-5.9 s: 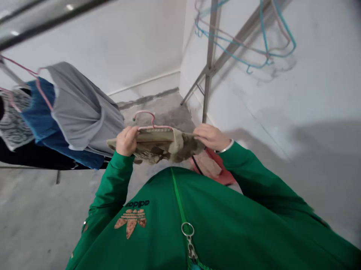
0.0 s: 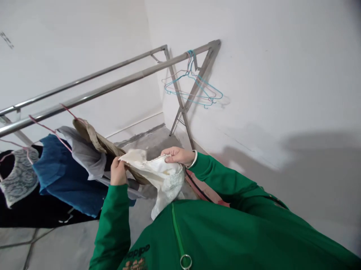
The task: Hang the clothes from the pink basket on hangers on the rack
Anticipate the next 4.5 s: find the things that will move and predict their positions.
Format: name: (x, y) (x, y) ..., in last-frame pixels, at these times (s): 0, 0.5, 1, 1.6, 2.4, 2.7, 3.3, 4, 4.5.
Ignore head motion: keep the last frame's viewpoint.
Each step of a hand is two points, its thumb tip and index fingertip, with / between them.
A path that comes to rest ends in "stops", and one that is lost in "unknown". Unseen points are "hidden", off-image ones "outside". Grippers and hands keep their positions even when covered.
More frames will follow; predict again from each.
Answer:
cream lace top: (158, 174) (159, 168) (156, 180) (157, 161) (154, 180) (162, 176) (168, 167) (159, 175) (163, 173)
pale pink wire hanger: (189, 86) (189, 86) (191, 109) (193, 138) (175, 158) (170, 162) (172, 148) (152, 155) (155, 159)
left hand: (131, 156)/(130, 159) (138, 164)/(137, 164) (146, 159)/(144, 160) (145, 152)/(143, 148) (139, 160)/(141, 155) (154, 162)/(155, 160) (152, 160)/(153, 159) (137, 163)/(134, 165) (139, 165)/(135, 169)

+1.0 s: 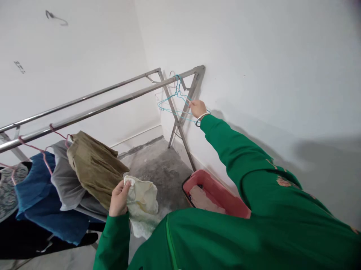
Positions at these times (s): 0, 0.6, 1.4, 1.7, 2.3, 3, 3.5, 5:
cream lace top: (142, 204) (146, 181) (143, 202) (152, 197) (158, 187) (149, 196) (153, 194) (164, 188)
pale pink wire hanger: (179, 128) (182, 157) (162, 180) (158, 184) (161, 168) (142, 174) (145, 179) (155, 171)
left hand: (132, 181)/(132, 180) (134, 171)/(133, 166) (129, 178)/(131, 173) (144, 182)/(146, 178) (142, 179)/(143, 178) (125, 183)/(123, 185) (128, 185)/(123, 189) (136, 184)/(132, 181)

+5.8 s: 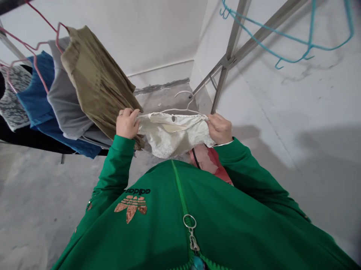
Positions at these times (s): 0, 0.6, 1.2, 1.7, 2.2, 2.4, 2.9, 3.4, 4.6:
olive khaki shirt: (99, 83) (99, 83) (99, 83) (99, 83) (99, 83) (99, 83) (99, 83) (107, 108) (117, 110)
cream lace top: (175, 135) (177, 133) (177, 139) (182, 140) (180, 129) (174, 119) (143, 95) (162, 107) (156, 112)
pale pink wire hanger: (183, 111) (181, 112) (170, 113) (176, 117) (181, 87) (152, 59) (96, 6) (131, 20) (118, 34)
left hand: (141, 121)/(141, 114) (146, 118)/(146, 119) (138, 122)/(140, 124) (144, 129)/(146, 131) (145, 144)/(147, 137) (156, 155)/(158, 151) (150, 160)/(152, 157) (120, 120)/(122, 111) (161, 152)/(165, 150)
right hand: (207, 121)/(201, 119) (203, 121)/(197, 119) (210, 126)/(205, 126) (214, 124)/(207, 124) (209, 113)/(204, 115) (190, 99)/(185, 99) (130, 55)/(136, 61) (180, 67)/(177, 66) (158, 84)/(155, 84)

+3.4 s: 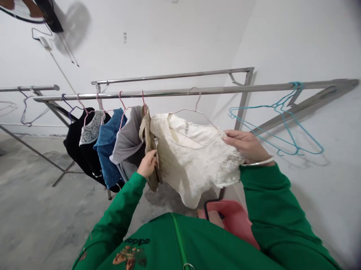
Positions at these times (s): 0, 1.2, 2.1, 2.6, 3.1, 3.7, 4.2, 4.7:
olive khaki shirt: (149, 146) (159, 143) stops
cream lace top: (192, 157) (187, 160) (179, 142) stops
pale pink wire hanger: (195, 114) (186, 117) (167, 105) stops
left hand: (154, 157)/(157, 151) (180, 199)/(184, 200) (174, 206)/(175, 210) (202, 231)/(201, 235) (185, 247)/(184, 253) (191, 236)/(191, 240) (220, 202)/(220, 192) (190, 224)/(185, 220)
right hand: (220, 140)/(215, 137) (204, 144)/(199, 143) (180, 153)/(179, 152) unknown

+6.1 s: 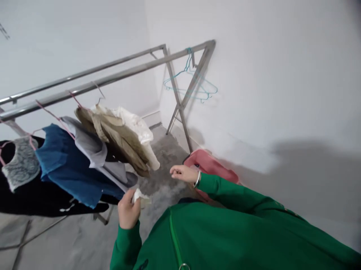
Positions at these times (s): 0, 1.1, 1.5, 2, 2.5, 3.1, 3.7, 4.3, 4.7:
white knit top: (141, 198) (162, 181) (165, 190) (156, 194) (157, 185) (172, 184) (165, 188) (164, 186) (164, 175)
blue wire hanger: (189, 83) (178, 82) (179, 117) (192, 166) (181, 174) (179, 171) (175, 163) (155, 172) (154, 166)
left hand: (136, 196)/(138, 192) (147, 182)/(147, 177) (149, 182)/(148, 185) (141, 173)/(142, 176) (148, 181)/(148, 168) (162, 174)/(163, 176) (159, 176)/(160, 173) (144, 180)/(140, 184) (143, 173)/(140, 177)
right hand: (171, 173)/(170, 172) (188, 92)/(187, 97) (190, 126)/(190, 130) (198, 162)/(195, 164) (184, 172)/(182, 175) (176, 168)/(177, 173) (173, 188)/(166, 184) (184, 172)/(183, 174) (185, 167)/(180, 158)

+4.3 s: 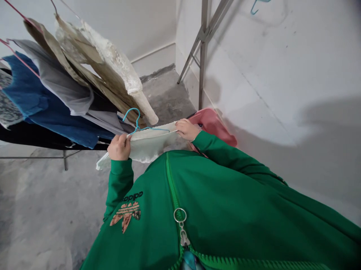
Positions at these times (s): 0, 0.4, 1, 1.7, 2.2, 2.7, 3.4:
white knit top: (151, 143) (150, 133) (153, 137) (162, 134) (159, 135) (174, 137) (155, 44)
blue wire hanger: (141, 130) (136, 125) (143, 126) (155, 118) (150, 122) (170, 112) outside
left hand: (129, 135)/(127, 138) (125, 130)/(124, 133) (134, 132)/(134, 133) (133, 134)/(135, 136) (124, 136)/(126, 139) (137, 131)/(137, 127) (149, 142)/(151, 140)
right hand: (176, 132)/(175, 133) (176, 127)/(174, 117) (172, 121)/(168, 122) (186, 115)/(182, 117) (191, 121)/(188, 122) (196, 124)/(197, 127) (164, 27)/(168, 41)

